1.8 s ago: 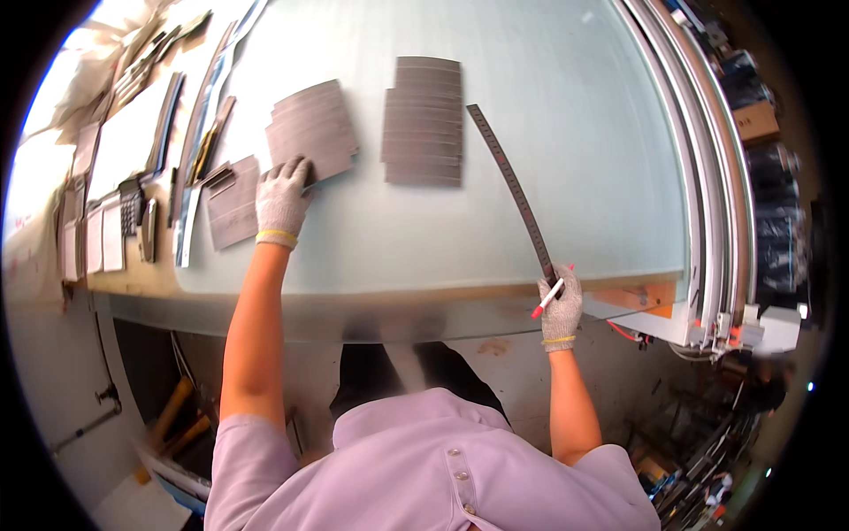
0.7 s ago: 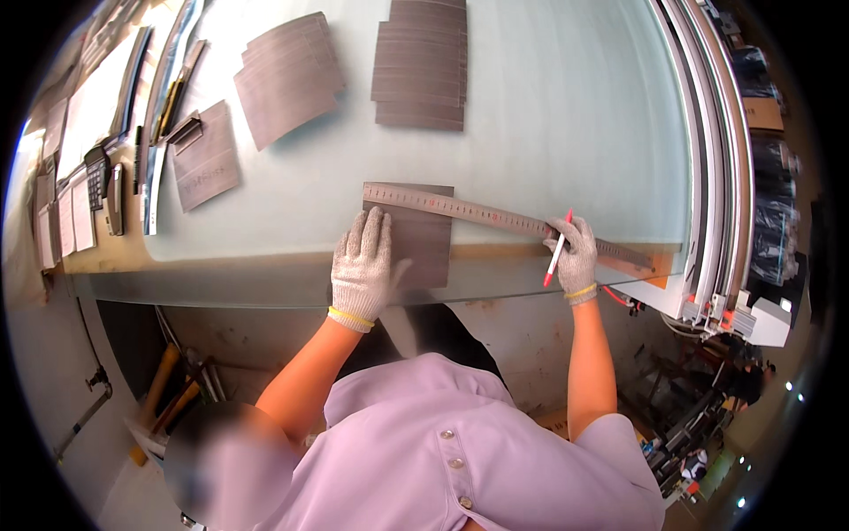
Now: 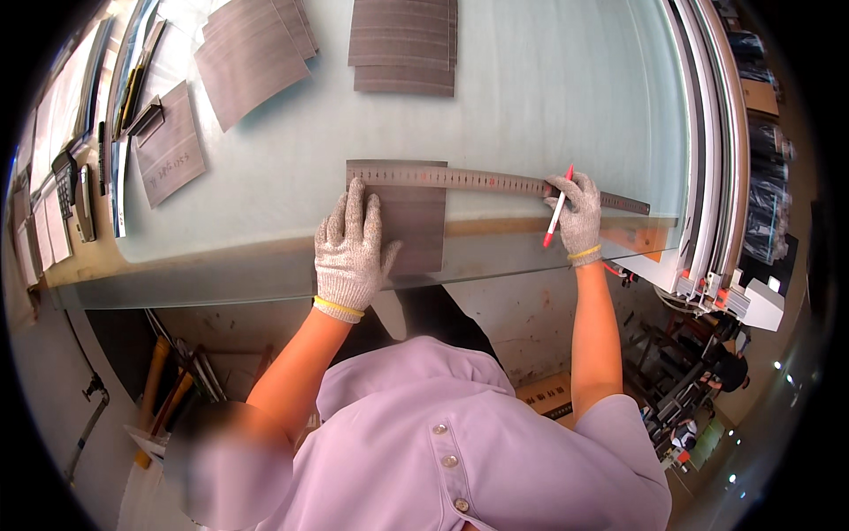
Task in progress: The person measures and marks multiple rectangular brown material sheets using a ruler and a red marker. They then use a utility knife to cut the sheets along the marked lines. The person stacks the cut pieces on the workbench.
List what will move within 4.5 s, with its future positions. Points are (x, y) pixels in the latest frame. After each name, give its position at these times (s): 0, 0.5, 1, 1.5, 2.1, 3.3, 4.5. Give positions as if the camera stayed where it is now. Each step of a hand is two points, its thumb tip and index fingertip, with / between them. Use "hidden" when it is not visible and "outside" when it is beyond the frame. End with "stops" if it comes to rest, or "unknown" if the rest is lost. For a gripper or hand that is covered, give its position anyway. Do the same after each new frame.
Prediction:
long steel ruler: (507, 183) (502, 180) (499, 183) (498, 183) (498, 203) stops
red and white marker: (558, 207) (555, 205) (443, 189) (442, 186) (530, 215) (552, 230) (440, 244)
brown rectangular sheet: (395, 216) (394, 217) (394, 217) (394, 217) (394, 215) (394, 156) (394, 158)
left hand: (390, 245)/(371, 197) (390, 246)/(371, 198) (388, 247)/(370, 199) (388, 248)/(370, 199) (387, 244)/(369, 196) (387, 256)/(377, 214) (384, 257)/(374, 216)
right hand: (546, 202)/(552, 181) (534, 181)/(533, 167) (410, 167)/(422, 170) (411, 167)/(422, 169) (511, 202)/(522, 191) (537, 232)/(542, 210) (411, 231)/(418, 218)

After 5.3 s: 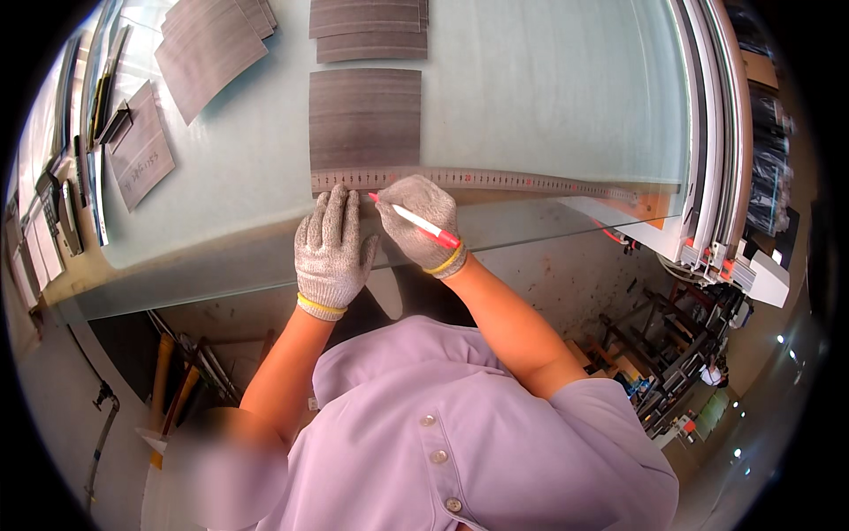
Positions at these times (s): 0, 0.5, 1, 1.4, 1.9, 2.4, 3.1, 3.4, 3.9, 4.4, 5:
long steel ruler: (483, 178) (486, 180) (475, 215) (578, 109) (577, 116) (577, 116) (577, 116) (577, 116) (573, 99) (571, 154) (586, 106)
red and white marker: (415, 219) (452, 224) (529, 257) (582, 145) (426, 69) (423, 44) (382, 13) outside (588, 176) (574, 270) (609, 199)
brown rectangular sheet: (365, 130) (366, 132) (374, 192) (325, 142) outside outside outside outside outside outside outside
brown rectangular sheet: hidden hidden hidden hidden hidden hidden hidden hidden (201, 71) (202, 58) (193, 87)
stack of brown sheets: (370, 25) (370, 25) (370, 25) (370, 25) (370, 25) outside outside outside outside stops
left hand: (367, 233)/(351, 195) (365, 233)/(352, 191) (365, 257)/(356, 233) (287, 186)/(299, 148) (327, 26)/(330, 2) (336, 41)/(336, 6) (285, 18)/outside (278, 19)/outside (378, 49)/outside (229, 95)/(212, 64) (218, 123)/(211, 89)
right hand: (377, 205)/(383, 202) (423, 196)/(427, 188) (523, 241)/(530, 224) (579, 138)/(590, 127) (404, 76)/(428, 40) (411, 22)/(419, 14) (389, 20)/outside outside (579, 155)/(596, 145) (565, 270)/(583, 253) (591, 186)/(607, 165)

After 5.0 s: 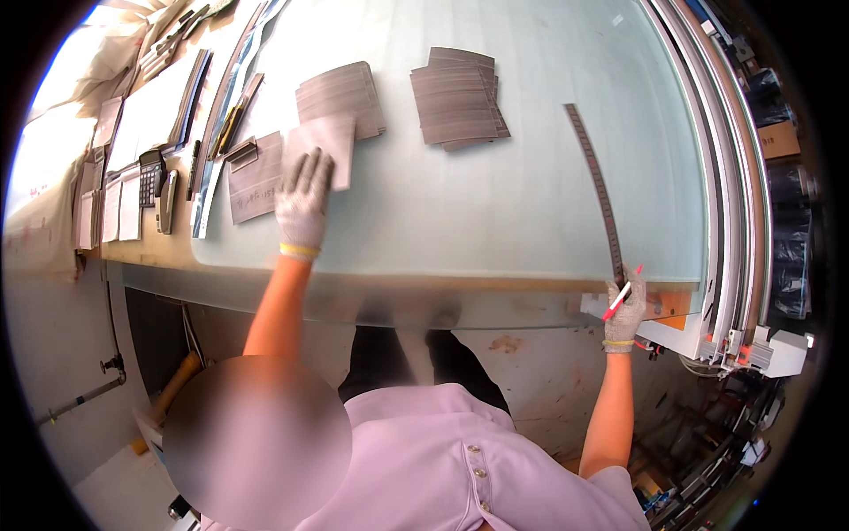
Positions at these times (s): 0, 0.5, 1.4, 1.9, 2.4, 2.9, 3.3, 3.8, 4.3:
long steel ruler: (608, 215) (531, 249) (523, 250) (517, 244) (515, 245) (514, 245) (523, 246) (490, 266) (524, 270)
red and white marker: (622, 293) (574, 272) (569, 259) (481, 251) (463, 244) (462, 241) (513, 246) (543, 333) (576, 300)
brown rectangular sheet: (318, 154) (414, 249) (426, 263) (422, 264) (422, 264) (422, 264) (429, 262) (428, 229) (420, 211)
left hand: (327, 188)/(329, 160) (424, 271)/(408, 227) (428, 289)/(418, 244) (428, 287)/(409, 241) (427, 288)/(408, 242) (427, 288)/(408, 242) (432, 285)/(415, 236) (436, 248)/(417, 203) (420, 303)/(411, 259)
right hand: (608, 284)/(621, 264) (558, 273)/(563, 252) (554, 264)/(559, 240) (468, 233)/(467, 222) (436, 228)/(445, 226) (436, 225)/(444, 225) (496, 229)/(504, 217) (535, 330)/(539, 305) (563, 297)/(568, 275)

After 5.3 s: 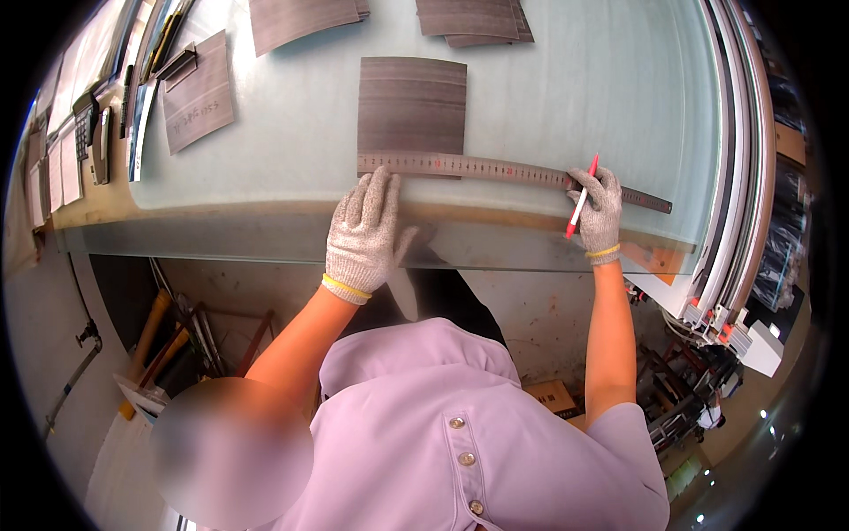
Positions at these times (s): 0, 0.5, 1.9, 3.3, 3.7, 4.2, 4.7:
long steel ruler: (524, 173) (520, 173) (525, 173) (591, 138) (559, 133) (539, 158) (537, 179)
red and white marker: (582, 198) (480, 214) (494, 226) (580, 232) (567, 230) (583, 227) (588, 218)
brown rectangular sheet: (411, 117) outside stops
brown rectangular sheet: hidden hidden hidden outside outside (418, 176) (420, 187)
left hand: (405, 229)/(395, 176) (401, 231)/(388, 178) (399, 226)/(387, 174) (425, 50)/(434, 10) (289, 49)/(281, 23) (409, 220)/(406, 166) (408, 209)/(395, 158)
right hand: (570, 196)/(574, 172) (457, 197)/(459, 179) (472, 194)/(476, 183) (573, 214)/(593, 200) (560, 211)/(578, 192) (569, 211)/(580, 189) (577, 206)/(586, 184)

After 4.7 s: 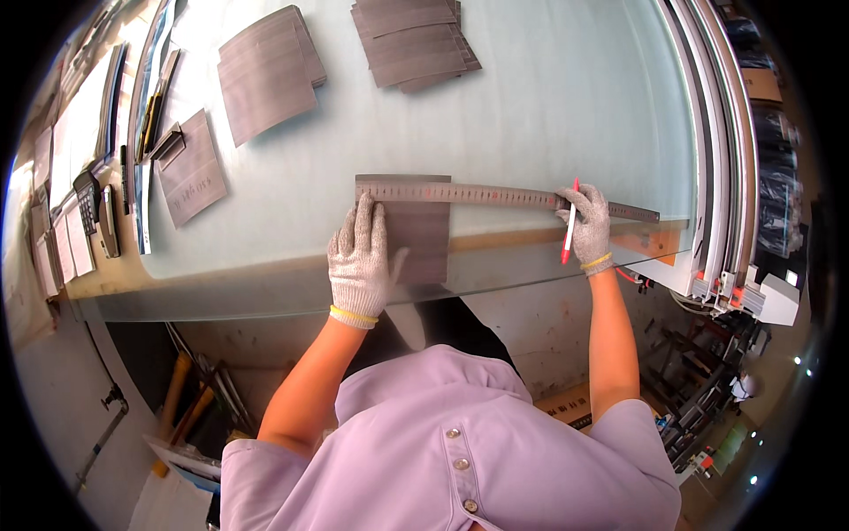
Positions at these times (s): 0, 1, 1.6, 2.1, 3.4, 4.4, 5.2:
long steel ruler: (515, 196) (509, 196) (506, 197) (506, 196) (515, 226) (506, 202) (502, 203)
red and white marker: (570, 223) (458, 206) (444, 205) (445, 204) (563, 250) (555, 216) (445, 247)
brown rectangular sheet: (403, 228) (401, 230) (401, 230) (401, 230) (396, 169) stops
left hand: (398, 250)/(377, 205) (399, 250)/(375, 203) (398, 252)/(374, 206) (398, 252)/(374, 206) (398, 274)/(386, 232) (403, 270)/(381, 223) (398, 273)/(379, 225)
right hand: (559, 214)/(562, 192) (431, 186)/(436, 178) (412, 189)/(419, 185) (411, 188)/(420, 186) (550, 247)/(554, 225) (543, 216)/(544, 195) (414, 233)/(415, 223)

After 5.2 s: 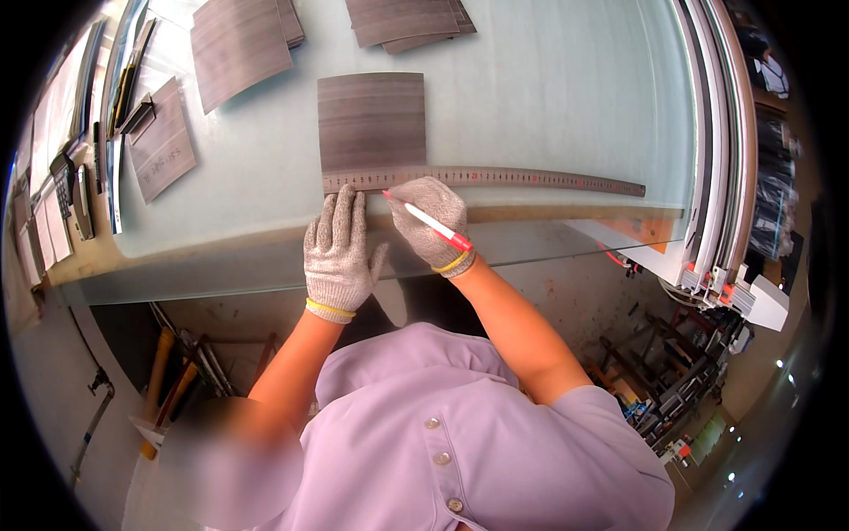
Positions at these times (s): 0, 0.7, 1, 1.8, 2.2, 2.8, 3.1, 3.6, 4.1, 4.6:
long steel ruler: (491, 175) (491, 175) (486, 196) (477, 233) (602, 180) (545, 130) (514, 122) (501, 172) stops
red and white marker: (427, 220) (421, 218) (422, 217) (533, 275) (587, 242) (556, 227) (550, 214) (551, 203) (552, 194) (551, 192)
brown rectangular sheet: (371, 131) (371, 131) (371, 131) (377, 162) (364, 202) outside stops
brown rectangular sheet: (240, 58) (240, 58) (240, 58) (240, 58) (240, 58) (247, 47) (338, 137) (377, 194) (381, 197) hidden
right hand: (393, 205)/(395, 194) (387, 204)/(390, 195) (387, 204)/(390, 197) (520, 265)/(533, 248) (582, 220)/(596, 206) (544, 210)/(562, 189) (533, 200)/(547, 174) (535, 195)/(542, 172) (538, 189)/(543, 165) (537, 185)/(545, 162)

